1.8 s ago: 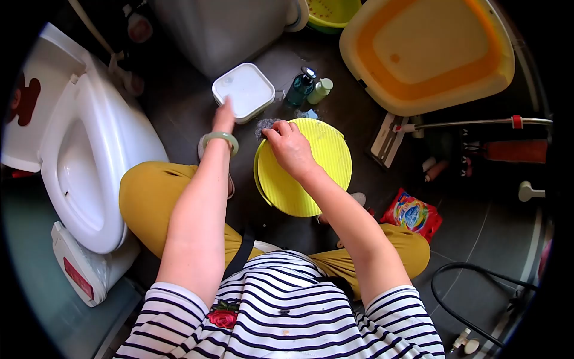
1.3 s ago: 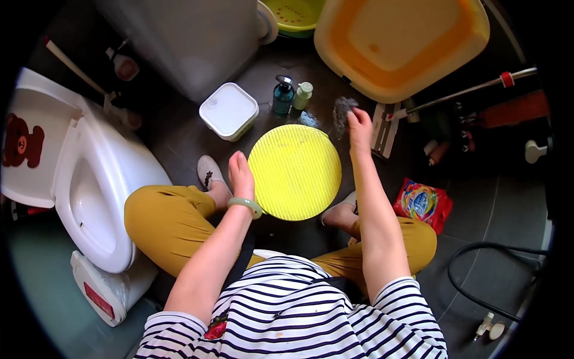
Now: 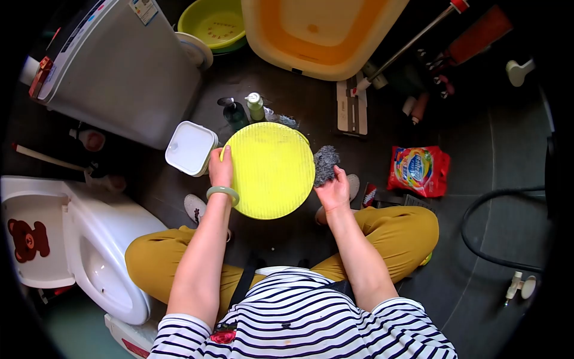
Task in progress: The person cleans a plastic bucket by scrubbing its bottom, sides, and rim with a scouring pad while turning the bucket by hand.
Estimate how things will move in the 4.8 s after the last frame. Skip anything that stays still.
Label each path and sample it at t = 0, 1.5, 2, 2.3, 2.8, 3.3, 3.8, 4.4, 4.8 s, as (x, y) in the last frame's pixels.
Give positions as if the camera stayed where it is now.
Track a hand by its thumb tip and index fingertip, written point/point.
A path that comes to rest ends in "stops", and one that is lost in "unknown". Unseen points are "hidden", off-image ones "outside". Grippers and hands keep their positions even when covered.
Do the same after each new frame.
yellow-green ribbed plastic bucket with lid: (267, 171) (249, 172) (222, 175) (217, 173) (209, 169) (210, 172) stops
gray steel wool scouring pad: (326, 164) (229, 170) (218, 169) (211, 181) (210, 180) (247, 154) (245, 154) (214, 198) (219, 186)
left hand: (220, 132)/(216, 135) (228, 177)/(204, 154) (210, 183)/(180, 170) unknown
right hand: (328, 152)/(318, 142) (236, 169)/(231, 153) (222, 166)/(215, 157) (213, 179)/(204, 169) (216, 181)/(205, 170) (239, 157)/(234, 144) (239, 153)/(235, 143) (217, 199)/(207, 183) (219, 188)/(210, 172)

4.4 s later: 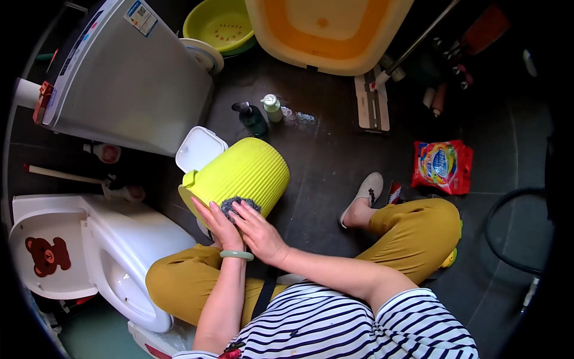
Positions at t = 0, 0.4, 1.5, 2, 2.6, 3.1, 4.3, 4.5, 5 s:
gray steel wool scouring pad: (237, 208) (241, 195) (272, 150) (257, 166) (235, 192) (243, 181) (244, 177) (255, 162) (259, 153)
right hand: (241, 208)/(229, 194) (241, 197)/(231, 182) (264, 144)/(259, 137) (252, 163)/(244, 152) (235, 195)/(223, 180) (244, 182)/(231, 170) (244, 178)/(232, 167) (249, 159)/(241, 151) (257, 150)/(249, 141)

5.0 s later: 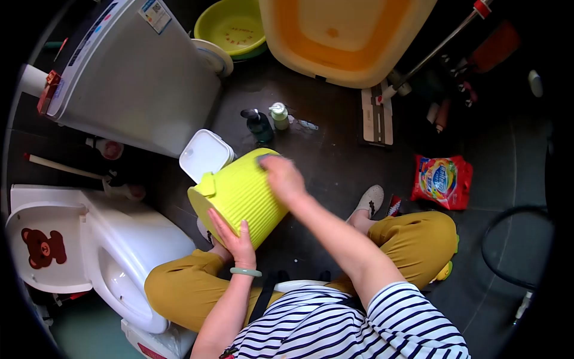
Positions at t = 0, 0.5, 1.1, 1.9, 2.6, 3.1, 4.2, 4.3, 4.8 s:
yellow-green ribbed plastic bucket with lid: (242, 197) (251, 196) (254, 197) (248, 197) (250, 194) (247, 196) (247, 195) (247, 196) (242, 194)
gray steel wool scouring pad: (265, 162) (286, 155) (260, 167) (277, 154) (287, 159) (269, 148) (302, 169) (305, 177) (290, 173)
left hand: (236, 206)/(204, 195) (260, 215)/(228, 195) (265, 214)/(234, 195) (245, 208)/(212, 194) (251, 208)/(219, 190) (247, 207)/(215, 190) (242, 200)/(211, 184) (241, 199)/(210, 183) (223, 200)/(193, 190)
right hand: (263, 159)/(255, 149) (286, 144)/(280, 140) (255, 163)/(249, 153) (274, 148)/(270, 140) (284, 156)/(280, 146) (269, 136)/(265, 134) (294, 166)/(295, 155) (294, 173)/(296, 161) (286, 164)/(283, 153)

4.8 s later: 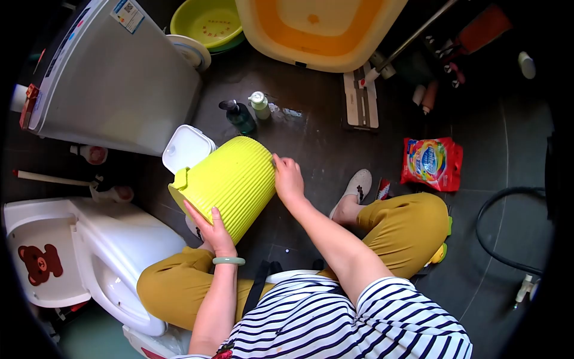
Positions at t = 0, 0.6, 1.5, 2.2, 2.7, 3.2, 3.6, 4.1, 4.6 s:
yellow-green ribbed plastic bucket with lid: (225, 187) (228, 185) (252, 178) (274, 188) (280, 181) (277, 185) stops
gray steel wool scouring pad: (274, 162) (293, 178) (328, 142) (282, 180) (253, 203) (240, 221) (241, 219) (239, 221) (233, 229)
left hand: (207, 194)/(177, 187) (212, 192)/(181, 185) (279, 200)/(277, 168) (289, 231)/(296, 209) (300, 230)/(305, 214) (301, 226)/(300, 205) (301, 226)/(300, 206) (301, 225)/(300, 205) (303, 230)/(300, 208)
right hand: (270, 153)/(266, 142) (289, 156)/(289, 156) (317, 125)/(316, 119) (277, 177)/(268, 165) (252, 202)/(239, 193) (241, 218)/(228, 210) (240, 213)/(237, 210) (237, 216)/(233, 212) (225, 226)/(224, 217)

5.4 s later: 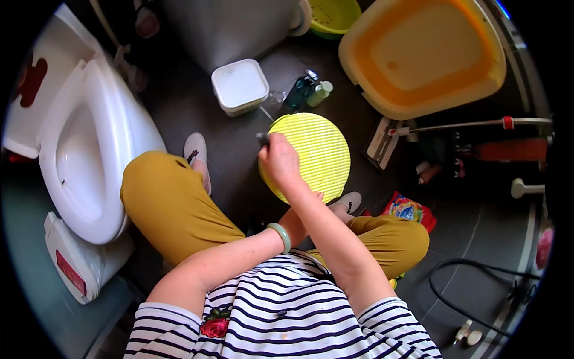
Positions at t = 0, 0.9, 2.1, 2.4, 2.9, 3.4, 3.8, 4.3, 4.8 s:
yellow-green ribbed plastic bucket with lid: (305, 160) (304, 158) (304, 159) (300, 162) (303, 165) (298, 165) (297, 162) (300, 162) (286, 161)
gray steel wool scouring pad: (264, 140) (266, 124) (254, 151) (276, 148) (347, 172) (357, 152) (335, 155) (266, 187) (351, 169)
left hand: (309, 203)/(316, 187) (313, 204)/(315, 196) (305, 204)/(313, 187) (305, 208)/(314, 189) (323, 138)/(327, 120) (295, 131)/(303, 111) (280, 130)/(285, 112) (281, 118)/(282, 109) (256, 113)/(249, 108)
right hand: (256, 131)/(262, 127) (259, 114)/(266, 111) (248, 140)/(254, 139) (280, 123)/(281, 122) (356, 155)/(353, 154) (361, 145)/(362, 143) (335, 147)/(340, 145) (266, 177)/(271, 176) (364, 151)/(361, 150)

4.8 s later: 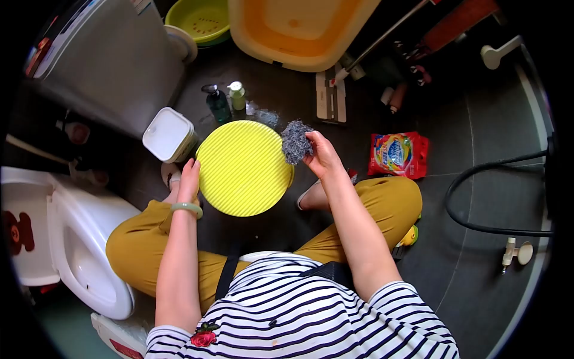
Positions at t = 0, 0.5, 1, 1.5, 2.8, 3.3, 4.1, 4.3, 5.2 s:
yellow-green ribbed plastic bucket with lid: (244, 168) (244, 171) (264, 148) (262, 152) (217, 177) (212, 176) (218, 176) (219, 177) (226, 178)
gray steel wool scouring pad: (297, 142) (293, 143) (320, 134) (324, 130) (278, 132) (240, 147) (223, 149) (261, 142) (251, 146)
left hand: (188, 146)/(185, 145) (194, 143)/(188, 141) (213, 114)/(205, 108) (203, 128)/(196, 116) (159, 159)/(161, 159) (154, 168)/(163, 166) (160, 166)/(162, 165) (162, 164)/(163, 162) (169, 159)/(165, 157)
right hand: (299, 118)/(295, 118) (298, 128)/(291, 125) (328, 117)/(319, 111) (334, 114)/(327, 104) (278, 126)/(279, 120) (242, 148)/(239, 132) (227, 145)/(219, 130) (257, 133)/(254, 124) (246, 143)/(241, 130)

